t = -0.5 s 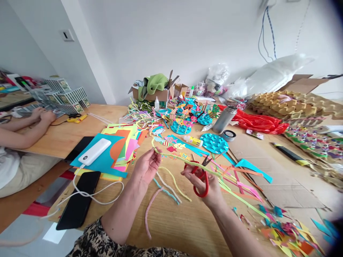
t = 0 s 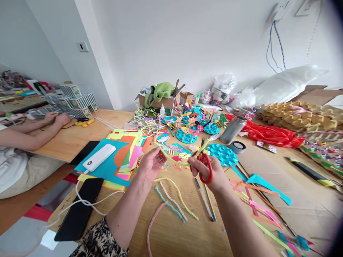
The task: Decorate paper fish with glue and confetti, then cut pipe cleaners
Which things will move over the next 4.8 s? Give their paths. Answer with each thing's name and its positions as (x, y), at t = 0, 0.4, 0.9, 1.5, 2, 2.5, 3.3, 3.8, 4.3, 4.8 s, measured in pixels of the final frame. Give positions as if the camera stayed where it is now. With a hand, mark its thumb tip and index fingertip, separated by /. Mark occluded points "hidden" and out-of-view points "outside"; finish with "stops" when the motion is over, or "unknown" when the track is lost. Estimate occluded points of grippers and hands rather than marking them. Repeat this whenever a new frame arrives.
red-handled scissors: (203, 161) (198, 149) (185, 154) (198, 146) (203, 145) (202, 145) (195, 149) (185, 152) (183, 157) (177, 164)
lime green pipe cleaner: (181, 163) (179, 157) (177, 152) (181, 150) (187, 159) (188, 164) (187, 169) (168, 142) (161, 140) (162, 139)
left hand: (162, 148)/(161, 148) (175, 142)/(172, 137) (181, 139)/(179, 145) (185, 145)/(184, 148) (191, 150)/(191, 156) (192, 151)/(193, 159) (193, 159)/(189, 160) (166, 134)/(166, 137) (154, 130)/(156, 132) (160, 132)/(162, 139)
right hand: (187, 157)/(194, 173) (184, 145)/(190, 154) (172, 151)/(179, 159) (185, 144)/(187, 148) (189, 143)/(191, 146) (188, 144)/(190, 148) (183, 146)/(186, 151) (173, 152)/(180, 157) (172, 152)/(178, 160) (166, 157)/(175, 171)

